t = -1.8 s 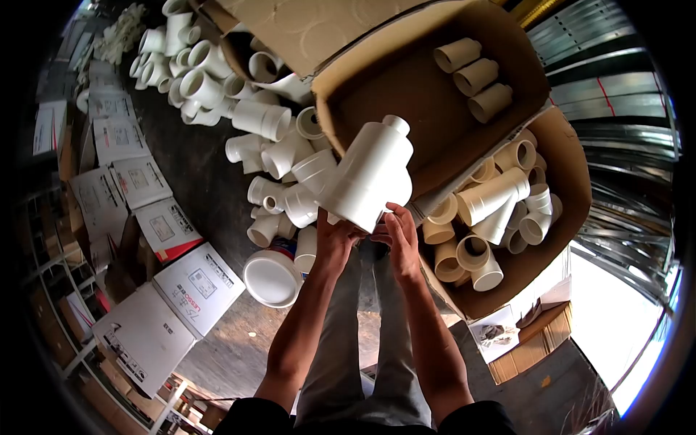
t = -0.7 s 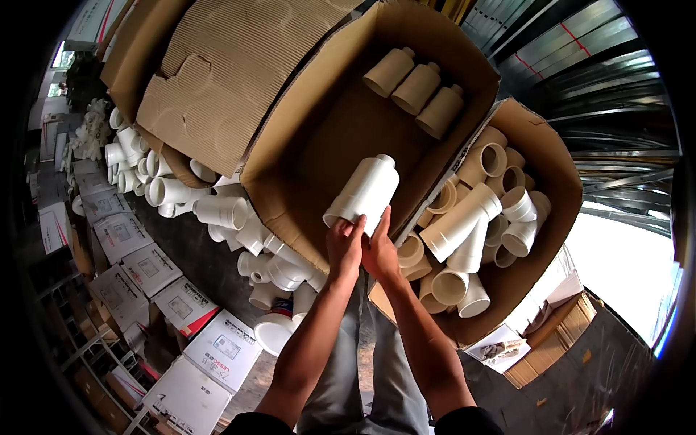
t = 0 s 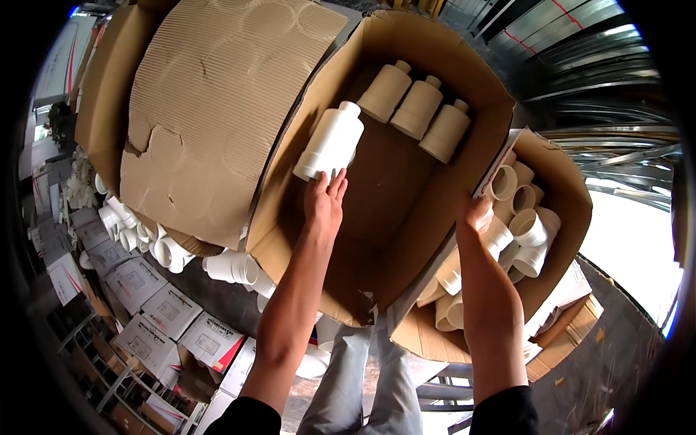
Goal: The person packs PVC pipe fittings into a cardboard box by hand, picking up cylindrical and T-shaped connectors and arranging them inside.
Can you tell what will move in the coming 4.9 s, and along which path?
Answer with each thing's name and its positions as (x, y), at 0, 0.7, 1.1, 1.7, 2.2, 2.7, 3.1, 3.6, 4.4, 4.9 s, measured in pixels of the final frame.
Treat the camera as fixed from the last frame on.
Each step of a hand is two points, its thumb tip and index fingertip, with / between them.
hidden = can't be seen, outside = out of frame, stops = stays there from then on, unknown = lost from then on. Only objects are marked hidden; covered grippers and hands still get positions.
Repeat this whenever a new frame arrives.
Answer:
white PVC reducing tee fitting: (329, 142) (360, 66) (358, 65) (360, 83) (346, 148) (353, 128) (350, 132) (339, 131) stops
left hand: (324, 172)/(326, 167) (350, 88)/(346, 84) (348, 89)/(344, 86) (347, 112)/(345, 106) (326, 167)/(329, 161) (341, 146)/(345, 142) (332, 149)/(339, 152) (319, 147)/(326, 150) (365, 237)/(368, 234) (339, 306)/(337, 301)
right hand: (467, 192)/(475, 200) (467, 190)/(474, 200) (467, 187)/(471, 196) (466, 191)/(471, 201) (466, 189)/(473, 200) (465, 188)/(472, 199) (464, 189)/(471, 199) (465, 188)/(471, 199) (467, 189)/(471, 196) (416, 278)/(433, 266)

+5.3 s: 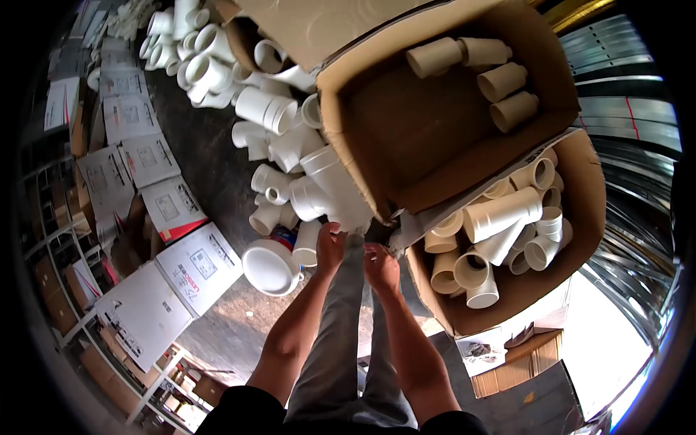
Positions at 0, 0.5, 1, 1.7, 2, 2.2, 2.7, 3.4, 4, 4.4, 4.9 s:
white PVC reducing tee fitting: (272, 185) (272, 185) (272, 185) (253, 194) (235, 195) (246, 175) (412, 192) (440, 226) (430, 142) (437, 126) (451, 91)
left hand: (340, 232)/(337, 225) (297, 226)/(296, 222) (273, 200)/(267, 201) (257, 211)/(253, 208) (237, 222)/(230, 220) (244, 222)/(237, 215) (371, 242)/(375, 230) (400, 173)/(404, 177) (424, 161)/(418, 170) (423, 133)/(419, 133) (434, 103)/(435, 104)
right hand: (371, 253)/(369, 246) (339, 244)/(340, 237) (293, 230)/(294, 224) (284, 230)/(286, 222) (269, 212)/(279, 200) (268, 206)/(294, 186) (431, 211)/(425, 195) (449, 271)/(465, 201) (499, 177)/(515, 165) (520, 141)/(520, 151) (527, 136)/(524, 150)

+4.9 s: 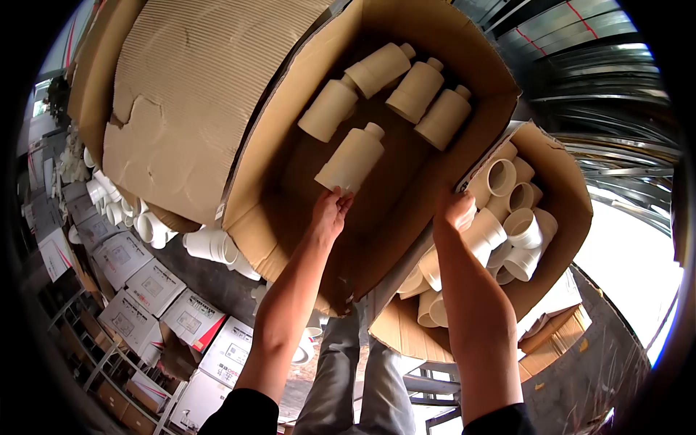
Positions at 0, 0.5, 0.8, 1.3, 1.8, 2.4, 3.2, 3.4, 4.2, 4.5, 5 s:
white PVC reducing tee fitting: (351, 160) (361, 129) stops
white PVC reducing tee fitting: (311, 316) (311, 316) (311, 316) (311, 316) (311, 316) (311, 316) (311, 316) (308, 314) (271, 337) (236, 330) (336, 284)
left hand: (337, 186)/(340, 185) (349, 157)/(351, 154) (345, 154)/(347, 153) (356, 194)/(364, 195) (339, 266)/(341, 259) (316, 319)/(318, 315) (300, 329)/(305, 326) (301, 323)/(305, 322) (273, 366)/(275, 356) (243, 371)/(238, 358) (308, 328)/(310, 315)
right hand: (451, 180)/(454, 194) (450, 182)/(453, 193) (450, 182)/(453, 194) (449, 184)/(453, 195) (453, 191)/(484, 186) (351, 306)/(356, 291) (311, 338)/(312, 329) (311, 337)/(312, 329) (287, 345)/(293, 329) (250, 365)/(258, 333) (324, 324)/(356, 280)

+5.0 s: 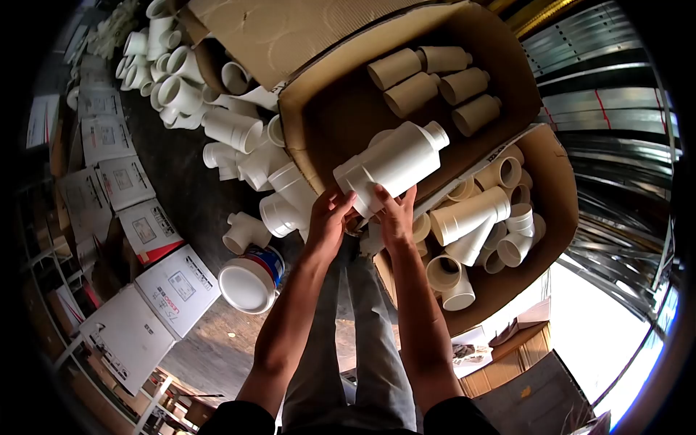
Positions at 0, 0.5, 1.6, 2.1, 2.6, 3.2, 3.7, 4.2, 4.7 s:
white PVC reducing tee fitting: (391, 165) (406, 135) (421, 125) (426, 122) stops
left hand: (351, 196)/(356, 185) (388, 152)/(383, 152) (399, 136)/(405, 137) (404, 131)/(410, 136) (413, 152)/(419, 156) (379, 196)/(382, 193) (317, 248)/(321, 242) (263, 272)/(264, 270) (229, 243)/(233, 242)
right hand: (381, 186)/(408, 170) (480, 150)/(481, 160) (484, 143)/(482, 153) (483, 144)/(482, 154) (483, 143)/(481, 153) (469, 156)/(499, 156) (318, 257)/(316, 244) (277, 272)/(279, 262) (227, 259)/(229, 254)

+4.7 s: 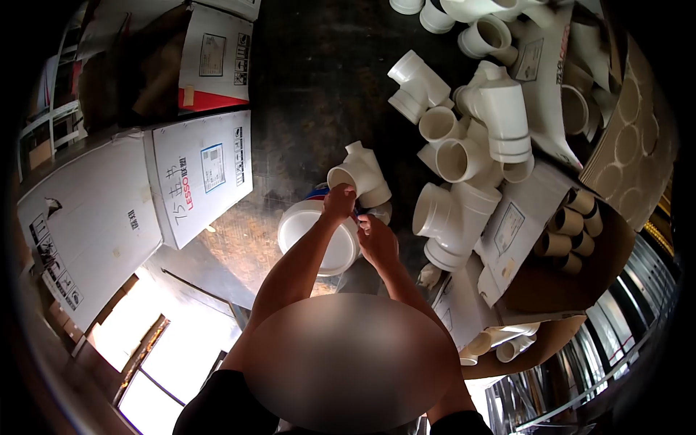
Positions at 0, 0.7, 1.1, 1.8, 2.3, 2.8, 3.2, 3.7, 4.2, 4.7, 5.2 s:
white PVC reducing tee fitting: (361, 175) (371, 169) (447, 206) (550, 307) (554, 305) (564, 303) (562, 278) (548, 276) (549, 280) (520, 257) (512, 237)
left hand: (354, 192)/(353, 189) (367, 180)/(361, 176) (397, 189)/(400, 183) (540, 276)/(538, 274) (550, 294)/(542, 283) (562, 316)/(558, 313) (557, 288)/(554, 281) (544, 280)/(542, 277) (543, 280)/(542, 282) (511, 258)/(510, 260) (507, 238)/(507, 234)
right hand: (362, 229)/(363, 219) (377, 225)/(378, 216) (470, 257)/(469, 246) (543, 355)/(555, 335) (543, 330)/(543, 319) (542, 318)/(555, 319) (558, 317)/(568, 324) (564, 309)/(557, 309) stops

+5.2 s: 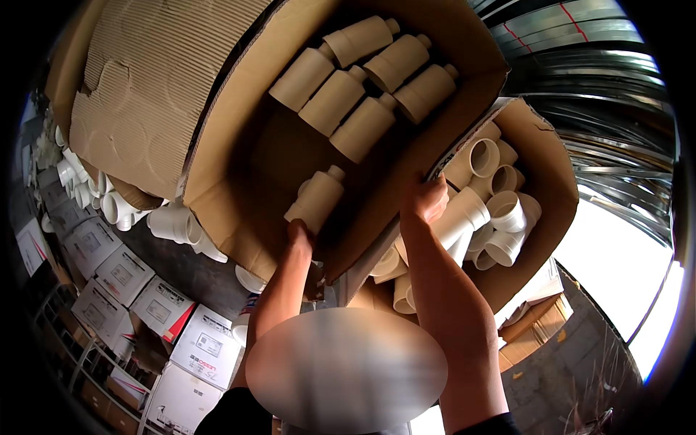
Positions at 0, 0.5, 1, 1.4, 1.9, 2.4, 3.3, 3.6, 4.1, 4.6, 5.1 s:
white PVC reducing tee fitting: (362, 128) (362, 128) (366, 125) (385, 138) stops
white PVC reducing tee fitting: (315, 200) (334, 178) (339, 176) (352, 184) stops
white PVC reducing tee fitting: (174, 224) (174, 224) (174, 224) (174, 224) (174, 224) (174, 224) (174, 224) (174, 224) (165, 236) (166, 268) (188, 295)
left hand: (304, 214)/(309, 206) (318, 198)/(325, 195) (320, 191)/(334, 188) (332, 194)/(344, 197) (337, 205)/(342, 207) (315, 243)/(317, 238) (228, 294)/(232, 293) (212, 289)/(216, 286) (192, 282)/(198, 277) (176, 295)/(189, 277) (186, 301)/(198, 287)
right hand: (426, 171)/(428, 176) (425, 170)/(426, 178) (424, 173)/(428, 179) (424, 173)/(428, 177) (421, 171)/(426, 176) (422, 177)/(448, 172) (220, 297)/(215, 290) (211, 263)/(221, 245) (180, 252)/(183, 251) (184, 284)/(188, 281) (207, 324)/(207, 320)

